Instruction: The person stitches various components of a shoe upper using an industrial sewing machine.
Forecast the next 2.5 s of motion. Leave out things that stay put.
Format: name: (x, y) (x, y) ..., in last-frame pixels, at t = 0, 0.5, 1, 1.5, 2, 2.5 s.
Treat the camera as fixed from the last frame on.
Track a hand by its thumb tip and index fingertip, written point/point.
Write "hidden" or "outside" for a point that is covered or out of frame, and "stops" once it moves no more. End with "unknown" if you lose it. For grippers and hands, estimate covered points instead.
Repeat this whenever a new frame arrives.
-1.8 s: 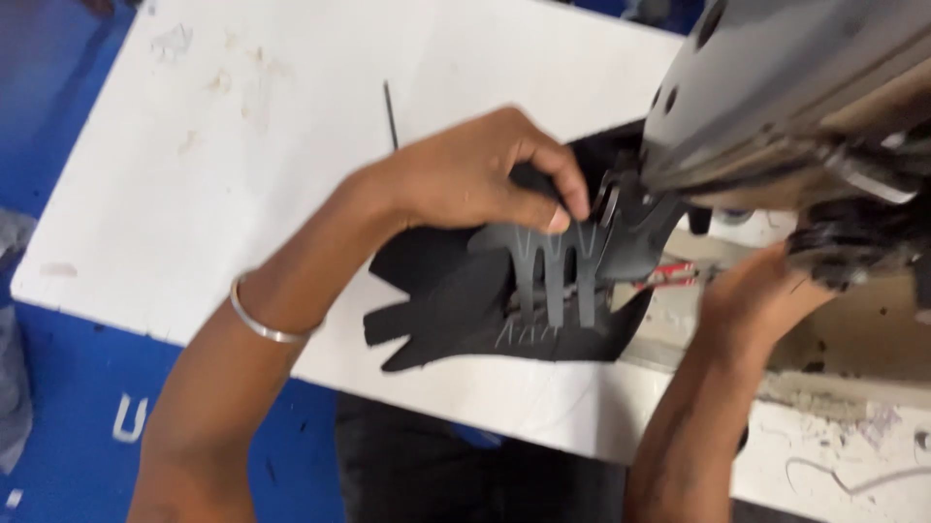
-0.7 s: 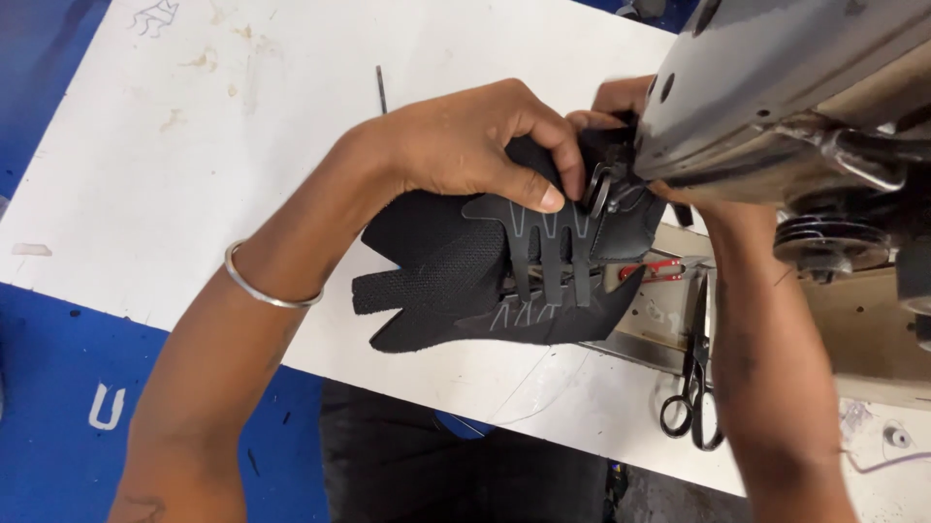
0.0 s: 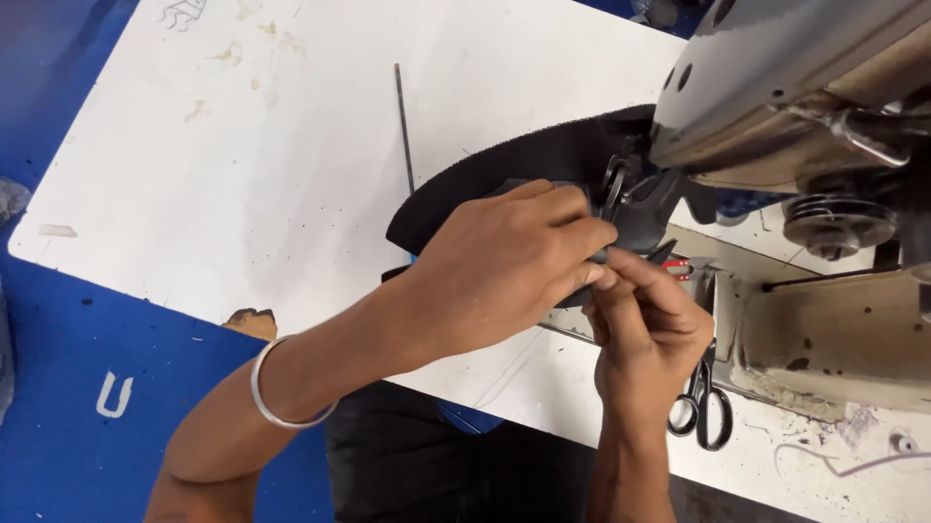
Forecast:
black shoe upper with gray overlay: (545, 196) (558, 216) (560, 229) (563, 231) (580, 227) (578, 227)
left hand: (605, 278)/(598, 249) (613, 254)/(595, 238) (586, 267)/(592, 251) (572, 298)/(599, 250) (611, 222)/(609, 166) (606, 201)/(600, 162)
right hand: (608, 272)/(608, 254) (626, 262)/(628, 233) (624, 265)/(624, 234) (608, 264)/(631, 228) (615, 250)/(658, 200) (619, 234)/(660, 189)

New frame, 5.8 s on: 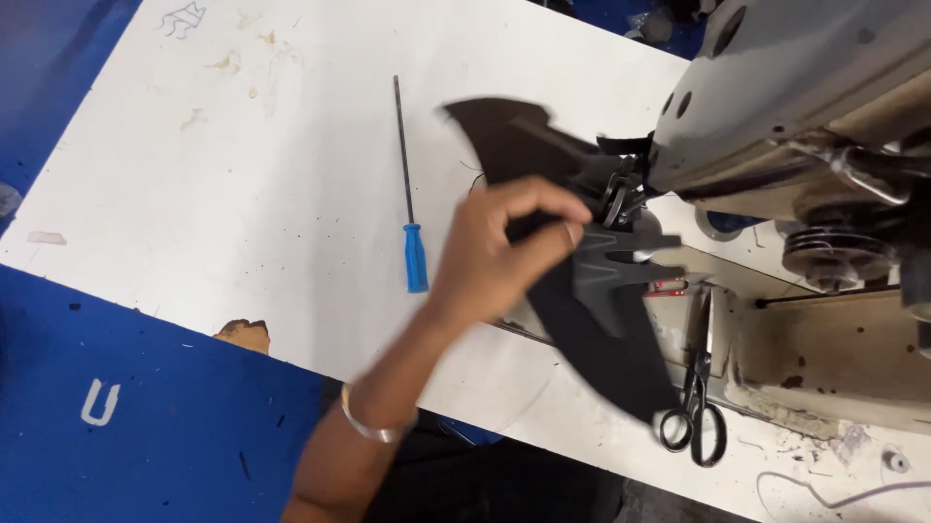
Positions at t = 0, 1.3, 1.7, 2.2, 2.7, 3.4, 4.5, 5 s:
black shoe upper with gray overlay: (589, 264) (574, 237) (572, 238) (580, 242) (587, 244) (574, 239) (542, 241) (536, 236)
left hand: (580, 231)/(586, 211) (572, 249)/(549, 180) (571, 246)/(553, 175) (574, 244)/(557, 175) (587, 236)/(558, 172) (597, 241)/(559, 168) (561, 218)/(606, 160) (574, 214)/(622, 198)
right hand: (698, 477)/(710, 426) (650, 247)/(658, 223) (621, 228)/(625, 236) (636, 234)/(626, 238) (636, 230)/(644, 246) (630, 240)/(646, 248) (574, 261)/(618, 206) (577, 246)/(642, 215)

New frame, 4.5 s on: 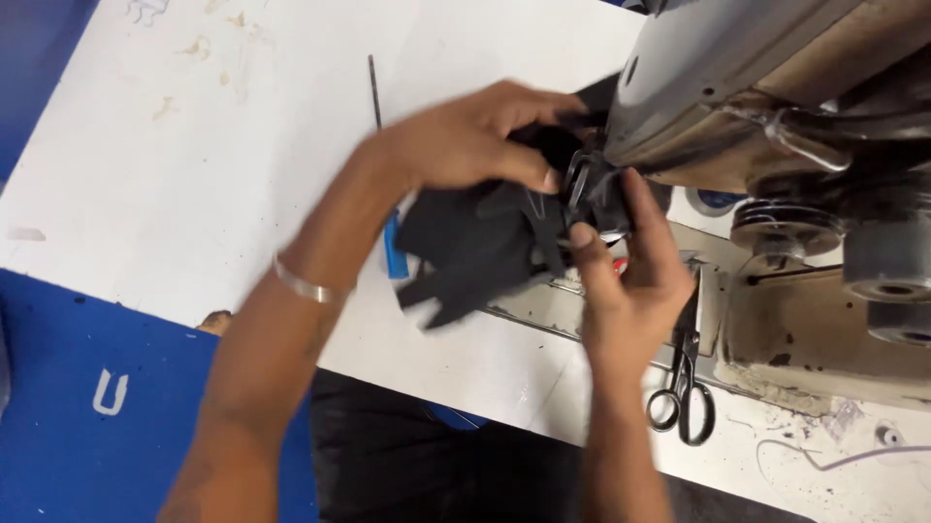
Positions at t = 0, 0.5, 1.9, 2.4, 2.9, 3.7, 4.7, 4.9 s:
black shoe upper with gray overlay: (531, 215) (524, 210) (551, 206) (564, 202) (585, 236) (573, 199) (582, 225) (578, 223)
left hand: (548, 190)/(593, 130) (562, 185)/(610, 166) (540, 183)/(546, 139) (550, 177)/(550, 129) (578, 226)/(577, 207) (555, 197)/(541, 179) (585, 236)/(574, 179) (586, 236)/(572, 180)
right hand: (564, 234)/(607, 177) (566, 217)/(630, 183) (732, 497)/(781, 417) unknown

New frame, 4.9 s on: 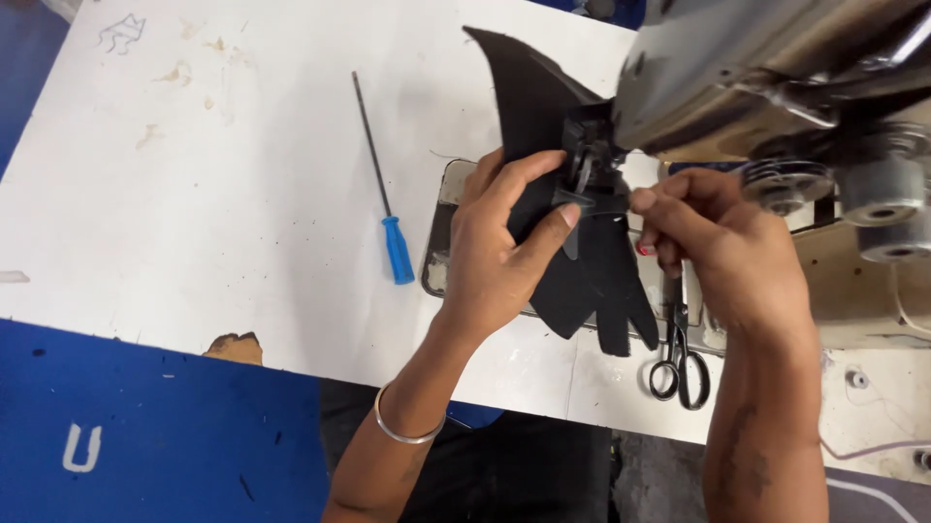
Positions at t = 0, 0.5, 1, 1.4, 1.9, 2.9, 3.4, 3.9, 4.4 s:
black shoe upper with gray overlay: (570, 200) (568, 205) (568, 213) (591, 218) (564, 204) (552, 219) (531, 209) (534, 218) (592, 249)
left hand: (578, 211)/(562, 158) (592, 228)/(553, 147) (591, 210)/(549, 145) (579, 211)/(561, 158) (571, 214)/(559, 156) (548, 195)/(565, 134) (547, 178)/(601, 129) (557, 184)/(587, 129) (540, 221)/(537, 151)
right hand: (645, 202)/(643, 206) (631, 203)/(625, 208) (641, 210)/(642, 210) (663, 265)/(716, 198) (675, 211)/(731, 177) (578, 230)/(594, 166) (562, 217)/(633, 169) (589, 230)/(662, 186) (658, 334)/(789, 281)

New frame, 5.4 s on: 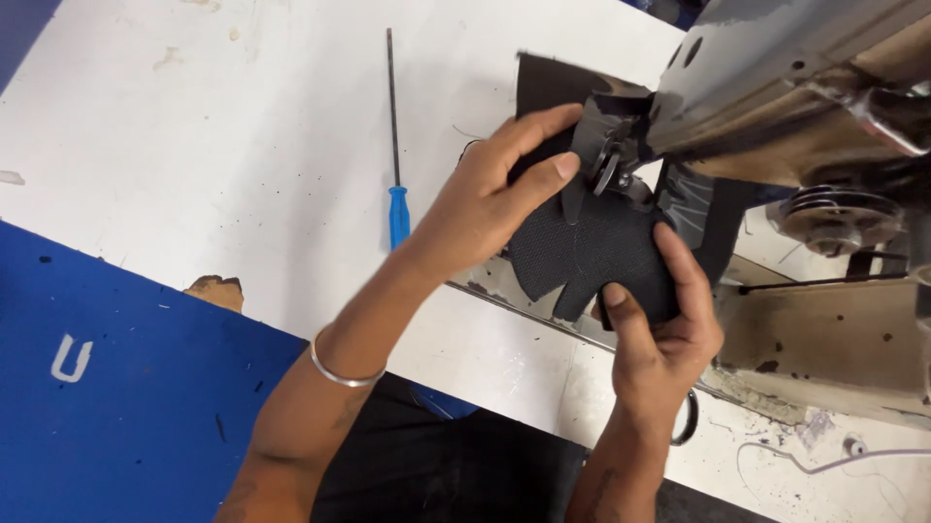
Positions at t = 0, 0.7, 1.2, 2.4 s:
black shoe upper with gray overlay: (604, 215) (588, 188) (635, 209) (631, 209)
left hand: (566, 160)/(572, 107) (610, 233)/(593, 210) (604, 189)/(612, 162) (593, 189)/(614, 157)
right hand: (612, 284)/(660, 232) (700, 216)/(723, 185) (649, 281)/(677, 258) (647, 279)/(679, 248)

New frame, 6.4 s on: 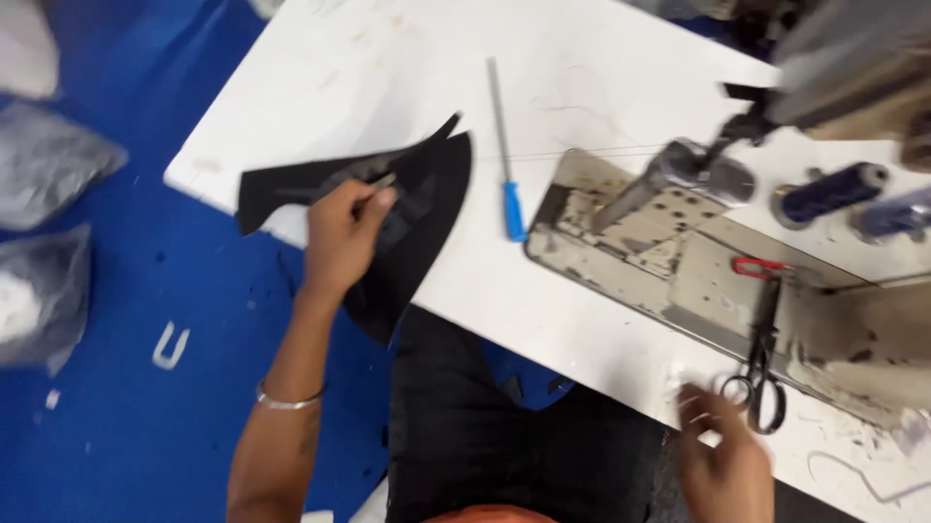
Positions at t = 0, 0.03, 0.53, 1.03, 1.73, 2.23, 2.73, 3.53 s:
black shoe upper with gray overlay: (396, 211) (396, 205) (383, 242) (379, 252) (349, 270) (367, 274) (374, 283) (380, 234)
black-handled scissors: (761, 356) (761, 356) (764, 329) (696, 323) (584, 312) (602, 290) (618, 302) (618, 302)
left hand: (389, 194)/(380, 202) (391, 196)/(380, 204) (382, 249)/(373, 210) (384, 276)/(354, 222) (355, 296)/(321, 256) (393, 283)/(377, 263) (356, 284)/(339, 275) (345, 256)/(334, 213)
right hand: (664, 446)/(652, 422) (679, 419)/(680, 399) (752, 363)/(793, 358) unknown

